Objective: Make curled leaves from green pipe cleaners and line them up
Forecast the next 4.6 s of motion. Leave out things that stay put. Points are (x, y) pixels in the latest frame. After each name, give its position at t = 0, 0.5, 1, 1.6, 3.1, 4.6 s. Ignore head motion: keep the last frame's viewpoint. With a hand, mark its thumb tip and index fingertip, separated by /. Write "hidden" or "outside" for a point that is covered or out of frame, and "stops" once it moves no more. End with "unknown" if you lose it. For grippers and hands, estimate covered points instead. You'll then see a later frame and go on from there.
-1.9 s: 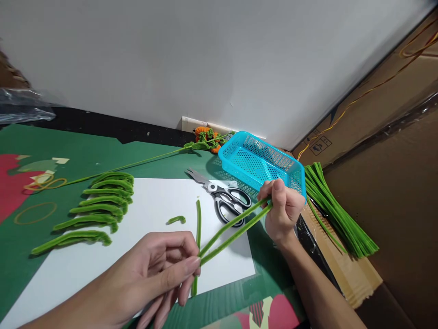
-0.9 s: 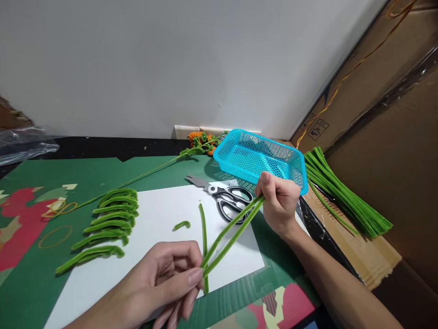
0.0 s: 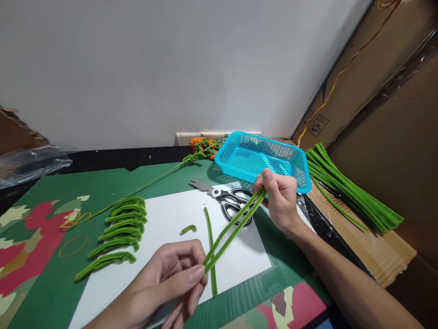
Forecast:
folded green pipe cleaner: (234, 228) (229, 216) (230, 225) (228, 234) (225, 235) (224, 215)
left hand: (203, 262)/(197, 279) (208, 261)/(200, 279) (214, 274)/(205, 282) (215, 289)/(199, 293) (216, 293)/(204, 302) (209, 253)/(202, 257)
right hand: (264, 170)/(257, 198) (250, 176)/(233, 182) (248, 177)/(235, 187) (243, 184)/(233, 195) (231, 200)/(219, 204) (207, 231)/(209, 227)

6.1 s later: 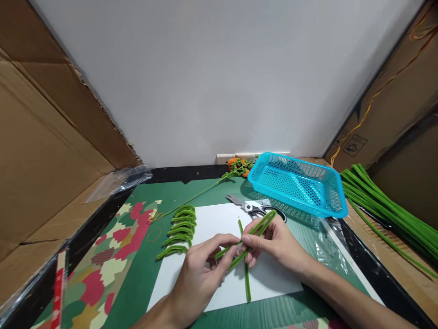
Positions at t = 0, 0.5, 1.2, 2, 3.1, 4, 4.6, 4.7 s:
folded green pipe cleaner: (251, 238) (256, 230) (259, 231) (262, 219) (259, 215) (271, 225) (259, 243) (258, 243)
left hand: (236, 250)/(241, 245) (244, 249)/(240, 238) (244, 245)/(243, 248) (236, 233)/(232, 234) (238, 234)/(234, 242) (213, 222)/(235, 234) (228, 236)/(237, 268) (229, 237)/(232, 267)
right hand: (245, 243)/(241, 246) (249, 237)/(248, 234) (242, 241)/(248, 237) (254, 221)/(256, 225) (268, 207)/(267, 203) (260, 229)/(260, 229) (246, 248)/(249, 247) (246, 250)/(250, 248)

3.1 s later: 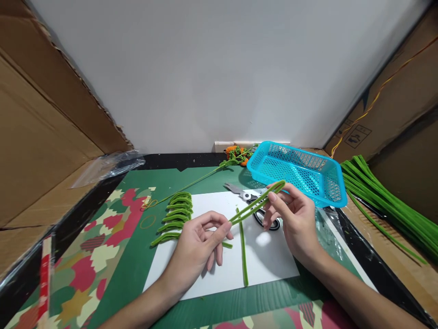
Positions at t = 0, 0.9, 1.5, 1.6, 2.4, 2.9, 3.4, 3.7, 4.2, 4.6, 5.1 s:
folded green pipe cleaner: (257, 203) (270, 212) (256, 230) (256, 230) (254, 244) (251, 245) (250, 244) (251, 244) (247, 239) (246, 242) (243, 235)
left hand: (234, 221)/(230, 230) (208, 209)/(231, 221) (224, 223)/(233, 255) (225, 224)/(228, 254) (231, 226)/(238, 243) (236, 229)/(236, 242) (235, 232)/(233, 244) (234, 231)/(234, 243) (231, 224)/(228, 241) (236, 231)/(231, 243) (236, 231)/(230, 239)
right hand: (267, 194)/(266, 191) (258, 216)/(258, 216) (243, 235)/(246, 234) (243, 237)/(247, 235) (246, 246)/(237, 249) (246, 248)/(232, 251) (245, 248)/(232, 252) (246, 248)/(234, 251) (254, 239)/(241, 242) (250, 241)/(246, 245) (247, 237)/(242, 241)

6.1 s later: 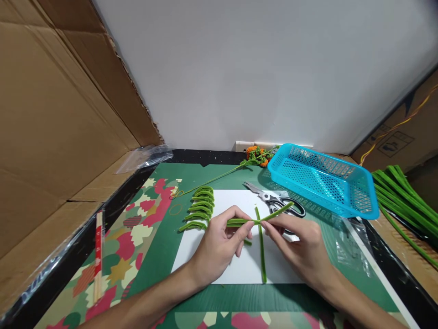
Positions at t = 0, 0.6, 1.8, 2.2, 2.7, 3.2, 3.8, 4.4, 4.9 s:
folded green pipe cleaner: (259, 222) (258, 230) (258, 232) (259, 225) (259, 228) (261, 231) (261, 241) (257, 226) (264, 220)
left hand: (256, 221)/(251, 228) (261, 232)/(255, 233) (252, 237)/(256, 236) (256, 225)/(257, 227) (263, 228)/(259, 232) (263, 231)/(257, 237) (249, 255)/(264, 251) (258, 222)/(254, 231) (263, 230)/(258, 220)
right hand: (266, 224)/(261, 229) (268, 240)/(262, 247) (264, 235)/(264, 242) (259, 228)/(263, 236) (277, 234)/(263, 228) (291, 260)/(264, 237) (257, 246)/(265, 257) (261, 227)/(257, 230) (264, 221)/(267, 227)

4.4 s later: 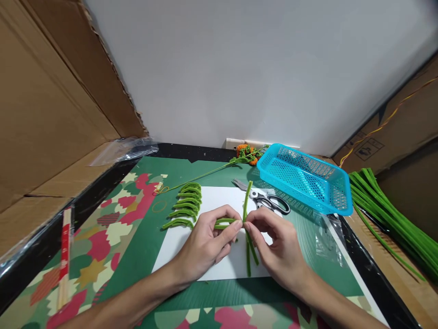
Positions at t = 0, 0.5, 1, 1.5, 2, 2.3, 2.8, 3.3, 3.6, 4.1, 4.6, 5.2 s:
folded green pipe cleaner: (244, 224) (250, 218) (250, 207) (243, 216) (245, 224) (247, 224) (245, 229) (244, 231) (243, 237) (243, 237) (234, 230) (240, 221)
left hand: (245, 220)/(240, 229) (249, 228)/(245, 218) (237, 205)/(235, 217) (243, 217)/(243, 225) (248, 223)/(245, 238) (250, 224)/(251, 232) (252, 228)/(249, 232) (253, 230)/(247, 236) (254, 236)/(248, 243) (254, 240)/(251, 249) (245, 217)/(241, 216) (249, 222)/(248, 223)
right hand: (248, 225)/(244, 229) (250, 219)/(253, 225) (254, 209)/(255, 217) (240, 226)/(239, 234) (246, 220)/(252, 233) (250, 219)/(250, 218) (250, 226)/(248, 220) (251, 227)/(246, 226) (251, 232)/(246, 236) (253, 234)/(249, 240) (253, 231)/(247, 219) (247, 220)/(249, 211)

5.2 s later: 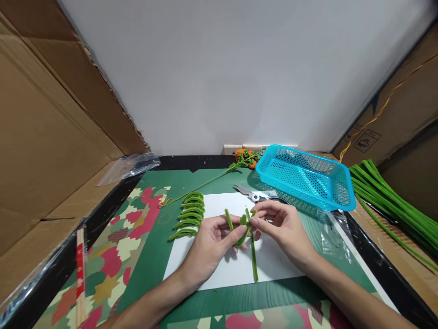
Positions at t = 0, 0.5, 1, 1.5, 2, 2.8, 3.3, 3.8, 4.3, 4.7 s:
folded green pipe cleaner: (243, 227) (245, 234) (244, 233) (244, 235) stops
left hand: (251, 227)/(251, 228) (252, 229)/(252, 232) (251, 228)/(251, 230) (247, 227)/(249, 241) (248, 226)/(248, 236) (250, 229)/(250, 232) (255, 235)/(250, 237) (254, 233)/(247, 240) (253, 232)/(251, 239) (255, 234)/(251, 231)
right hand: (249, 226)/(251, 216) (251, 223)/(241, 223) (255, 229)/(241, 229) (254, 228)/(242, 233) (255, 227)/(246, 226) (251, 229)/(245, 223) (252, 231)/(249, 231) (252, 229)/(245, 225) (252, 232)/(245, 225) (251, 230)/(246, 229)

